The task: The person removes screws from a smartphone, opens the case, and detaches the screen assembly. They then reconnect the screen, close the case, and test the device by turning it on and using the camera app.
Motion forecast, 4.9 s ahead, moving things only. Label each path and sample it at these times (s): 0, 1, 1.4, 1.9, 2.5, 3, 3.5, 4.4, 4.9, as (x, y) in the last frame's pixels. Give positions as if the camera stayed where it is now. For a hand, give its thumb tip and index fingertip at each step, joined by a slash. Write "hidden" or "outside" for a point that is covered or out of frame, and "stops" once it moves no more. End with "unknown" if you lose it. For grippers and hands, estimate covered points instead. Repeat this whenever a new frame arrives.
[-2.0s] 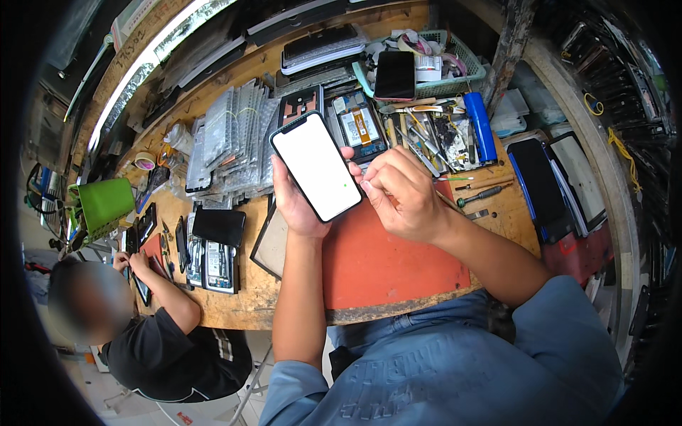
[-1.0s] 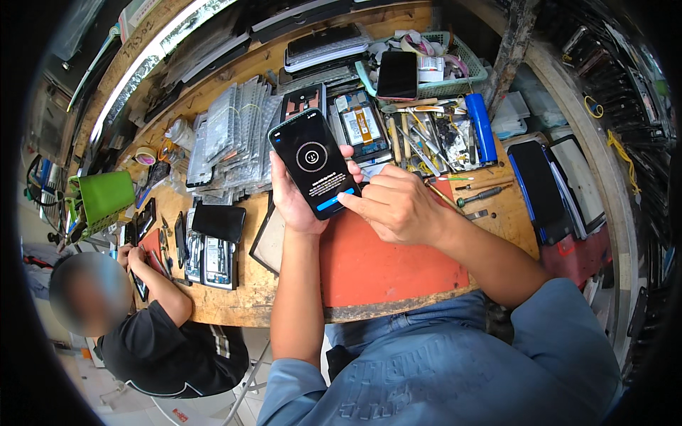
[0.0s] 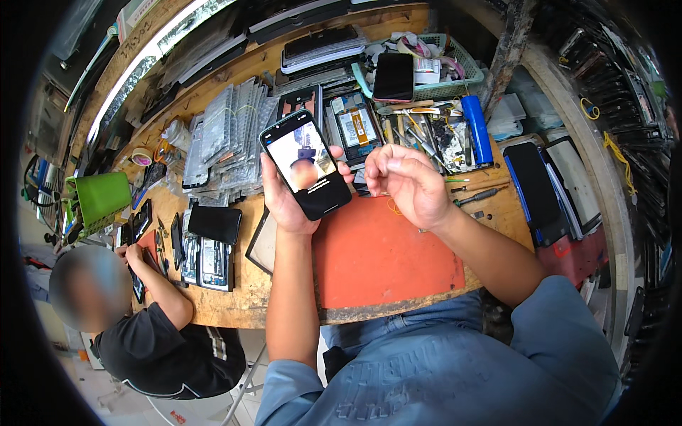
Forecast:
smartphone with lit screen: (306, 165) (315, 171) (316, 170) (315, 170) (315, 169) (319, 168) (326, 162) (314, 172) (313, 169)
left hand: (256, 156)/(312, 130) (265, 159)/(330, 137) (268, 157)/(331, 137) unknown
right hand: (386, 166)/(382, 167) (375, 153)/(378, 161) (378, 153)/(380, 160) (378, 154)/(382, 160) (377, 155)/(383, 152) (379, 160)/(383, 164) (392, 145)/(392, 150) (372, 163)/(375, 164) (356, 198)/(363, 170)

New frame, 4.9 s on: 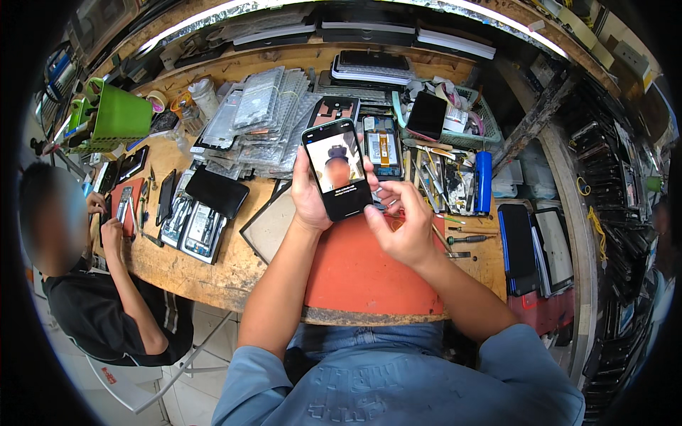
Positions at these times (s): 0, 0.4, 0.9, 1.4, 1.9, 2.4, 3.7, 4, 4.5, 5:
smartphone with lit screen: (338, 170) (342, 174) (348, 177) (344, 179) (337, 180) (337, 183) (333, 183) (346, 177) (329, 185) (338, 181)
left hand: (292, 144)/(358, 136) (296, 154)/(358, 139) (293, 153)/(361, 138) (288, 151)/(333, 120) (290, 140)/(343, 123) (297, 142)/(347, 131) (291, 146)/(349, 141) (300, 137)/(360, 139) (289, 140)/(343, 139) (297, 141)/(345, 132)
right hand: (367, 210)/(383, 186) (350, 232)/(365, 185) (356, 233)/(358, 192) (353, 236)/(354, 194) (361, 218)/(379, 185) (350, 230)/(357, 193) (348, 229)/(361, 182) (358, 222)/(362, 202) (347, 228)/(352, 195) (350, 224)/(357, 196)

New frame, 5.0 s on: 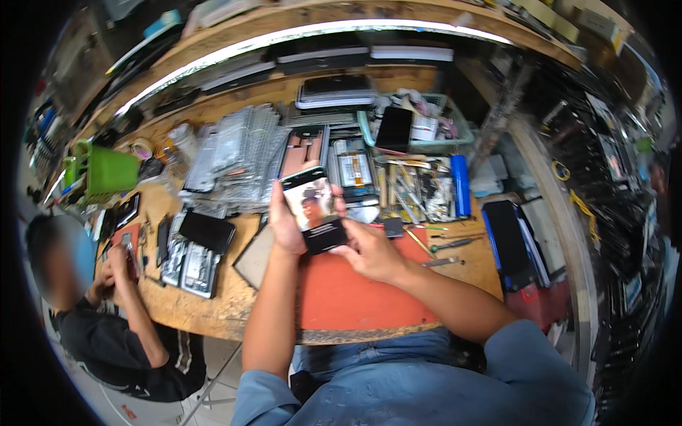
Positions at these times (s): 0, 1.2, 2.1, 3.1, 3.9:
smartphone with lit screen: (314, 210) (313, 207) (314, 211) (328, 210) (339, 216)
left hand: (270, 178)/(313, 162) (263, 181)/(309, 158) (266, 187)/(300, 161) (274, 186)/(310, 161) (302, 183)/(331, 170)
right hand: (332, 249)/(335, 222) (336, 236)/(343, 215) (333, 257)/(334, 216) (344, 252)/(339, 210) (346, 247)/(340, 208)

